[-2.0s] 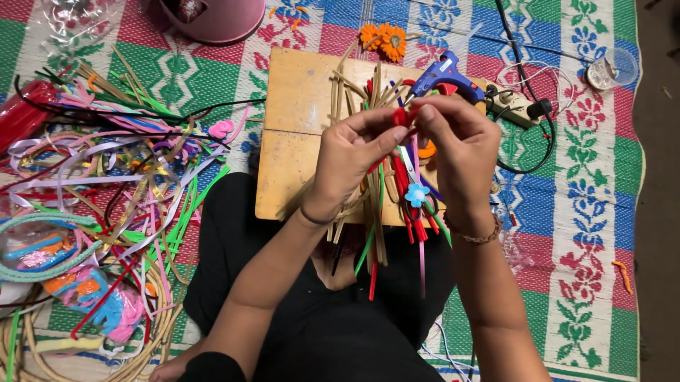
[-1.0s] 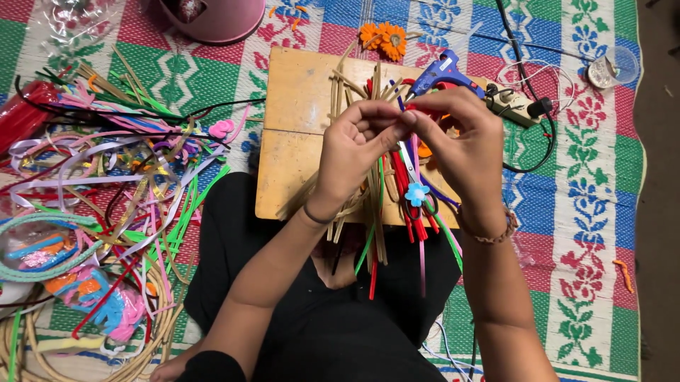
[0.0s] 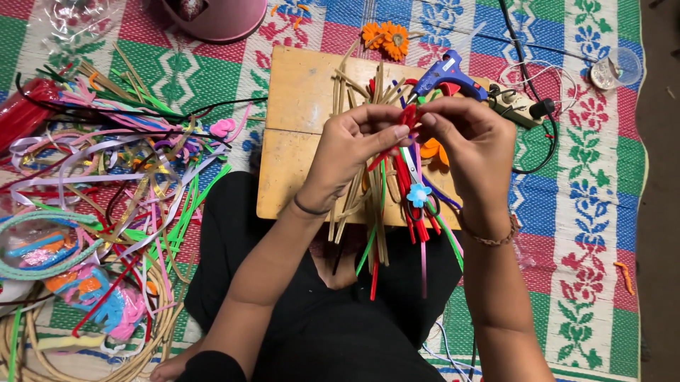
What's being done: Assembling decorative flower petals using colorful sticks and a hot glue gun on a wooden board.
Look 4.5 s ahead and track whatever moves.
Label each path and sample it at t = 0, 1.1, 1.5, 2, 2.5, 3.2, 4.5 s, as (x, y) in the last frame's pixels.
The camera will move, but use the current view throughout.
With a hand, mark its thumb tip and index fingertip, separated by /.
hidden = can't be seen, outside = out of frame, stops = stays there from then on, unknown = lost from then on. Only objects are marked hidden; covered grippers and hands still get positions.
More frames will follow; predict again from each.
red pipe cleaner: (409, 119) (412, 123) (414, 126) (410, 120) (412, 127) (417, 140) (420, 148)
left hand: (401, 127)/(400, 109) (409, 133)/(406, 117) (411, 138)/(409, 119) (401, 127)/(401, 109) (404, 132)/(397, 101) (409, 148)/(406, 113) (411, 157)/(417, 138)
right hand: (421, 116)/(425, 105) (418, 123)/(423, 102) (433, 109)/(432, 109) (454, 108)/(439, 94) (436, 125)/(420, 108) (402, 161)/(404, 135) (435, 152)/(429, 131)

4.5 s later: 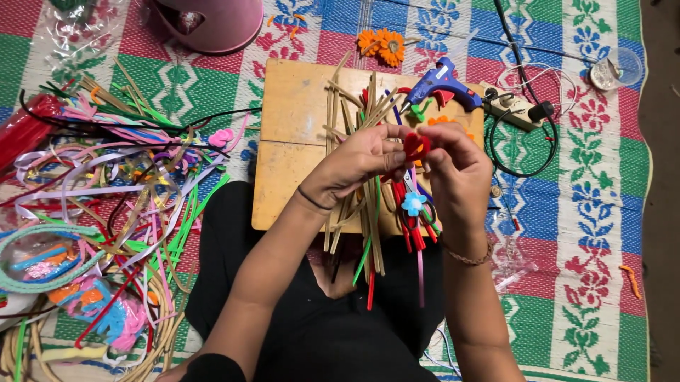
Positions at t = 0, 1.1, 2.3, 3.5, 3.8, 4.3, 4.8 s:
red pipe cleaner: (414, 146) (416, 136) (415, 132) (410, 137) (410, 135) (410, 134) (410, 125)
left hand: (406, 156)/(413, 136) (409, 142)/(404, 125) (409, 139)/(408, 126) (408, 143)/(413, 137) (409, 142)/(413, 138) (410, 142)/(412, 138) (407, 135)/(411, 128)
right hand: (428, 150)/(422, 129) (414, 130)/(425, 128) (397, 154)/(418, 135) (415, 146)/(416, 143) (416, 145)/(415, 147) (417, 143)/(420, 133) (415, 128)/(433, 104)

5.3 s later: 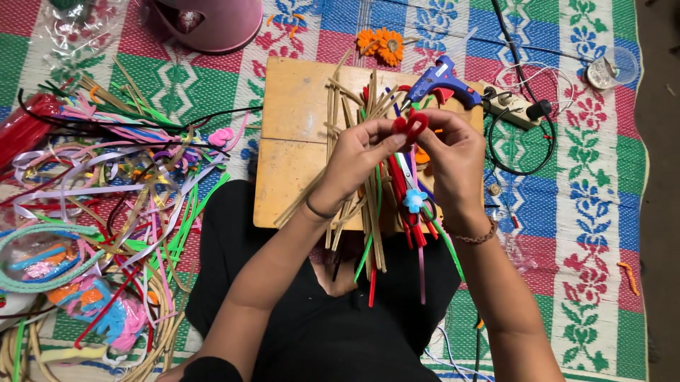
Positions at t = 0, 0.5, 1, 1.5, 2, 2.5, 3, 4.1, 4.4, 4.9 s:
red pipe cleaner: (409, 128) (405, 117) (398, 112) (396, 110) (399, 114) (394, 113) (392, 119) (392, 118) (394, 121) (398, 124)
left hand: (406, 137)/(408, 124) (399, 124)/(399, 114) (394, 122)/(396, 115) (396, 119)/(396, 108) (391, 121)/(392, 112) (394, 123)/(394, 115) (402, 131)/(400, 122) (404, 128)/(394, 117) (401, 131)/(394, 122) (399, 135)/(393, 125)
right hand: (413, 123)/(417, 113) (425, 124)/(426, 103) (395, 131)/(399, 120) (395, 135)/(394, 134) (397, 143)/(394, 140) (399, 143)/(399, 136) (408, 140)/(409, 133) (395, 137)/(393, 133) (398, 129)/(398, 120) (411, 114)/(399, 105)

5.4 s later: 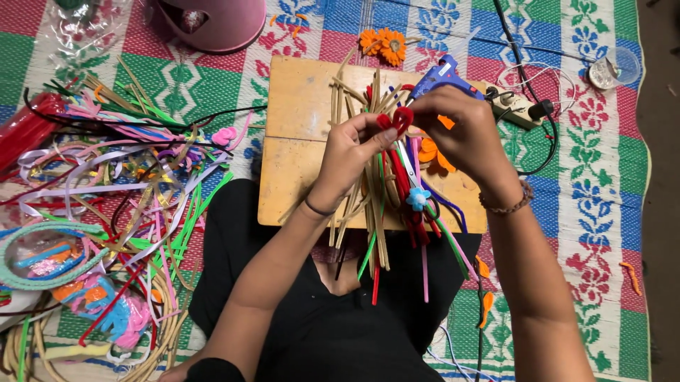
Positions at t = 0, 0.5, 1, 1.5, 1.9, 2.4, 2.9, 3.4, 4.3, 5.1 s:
red pipe cleaner: (396, 122) (401, 123) (404, 123) (406, 126) (408, 129) (411, 132) (420, 127) (427, 134) (425, 128) (437, 132)
left hand: (396, 131)/(391, 123) (399, 133)/(394, 124) (401, 133)/(395, 123) (406, 135)/(399, 126) (409, 139)/(407, 132) (406, 137)/(408, 134) (417, 136)/(415, 126) (417, 149)/(418, 131) (417, 127)/(419, 127) (427, 129)/(428, 127)
right hand: (415, 116)/(403, 108) (414, 126)/(410, 110) (413, 117)/(420, 93) (412, 114)/(414, 99) (428, 126)/(410, 104) (415, 138)/(418, 116) (469, 110)/(459, 97) (433, 120)/(432, 121) (438, 156)/(427, 157) (451, 143)/(455, 104)

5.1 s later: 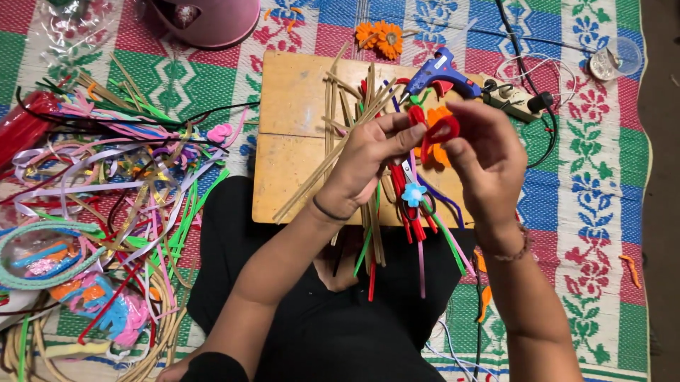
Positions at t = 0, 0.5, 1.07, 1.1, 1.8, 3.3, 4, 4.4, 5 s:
red pipe cleaner: (433, 129) (435, 139) (414, 135) (414, 135) (407, 129) (418, 150) (417, 145) (396, 145) (389, 155)
left hand: (423, 127)/(425, 124) (438, 153)/(430, 138) (414, 130)/(411, 120) (413, 130)/(410, 120) (418, 131)/(414, 120) (413, 137)/(409, 122) (410, 144)/(405, 131) (414, 152)/(407, 127) (398, 156)/(399, 150)
right hand: (447, 140)/(451, 101) (442, 118)/(447, 118) (434, 139)/(435, 129) (433, 141)/(434, 130) (414, 142)/(417, 133) (435, 154)/(433, 141) (423, 153)/(431, 137) (410, 149)/(424, 121) (397, 163)/(398, 158)

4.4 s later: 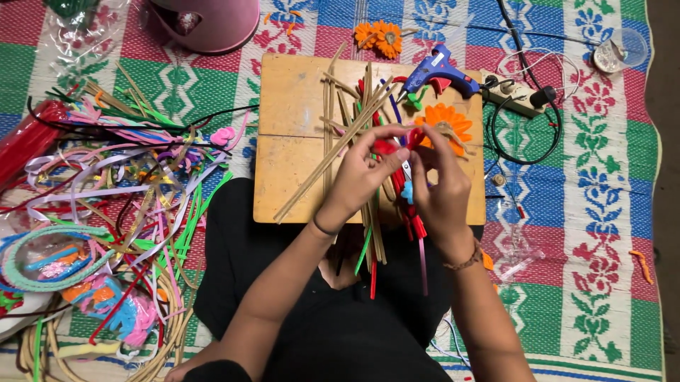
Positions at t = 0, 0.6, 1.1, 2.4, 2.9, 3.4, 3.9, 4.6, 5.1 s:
red pipe cleaner: (398, 145) (392, 156) (403, 145) (395, 128) (407, 134) (412, 127) (417, 150) (376, 151) (367, 159)
left hand: (417, 152)/(410, 128) (401, 157)/(402, 151) (414, 149)/(414, 138) (370, 116)/(371, 117) (379, 131)/(387, 130) (392, 142)/(394, 134) (395, 140)/(392, 114) (377, 110)/(381, 119) (380, 110)/(394, 114)
right hand: (412, 150)/(425, 121) (400, 164)/(401, 159) (423, 152)/(424, 148) (462, 154)/(454, 150) (465, 147)/(454, 164) (426, 148)/(430, 124) (400, 149)/(403, 142) (368, 195)/(365, 197) (342, 225)/(328, 218)

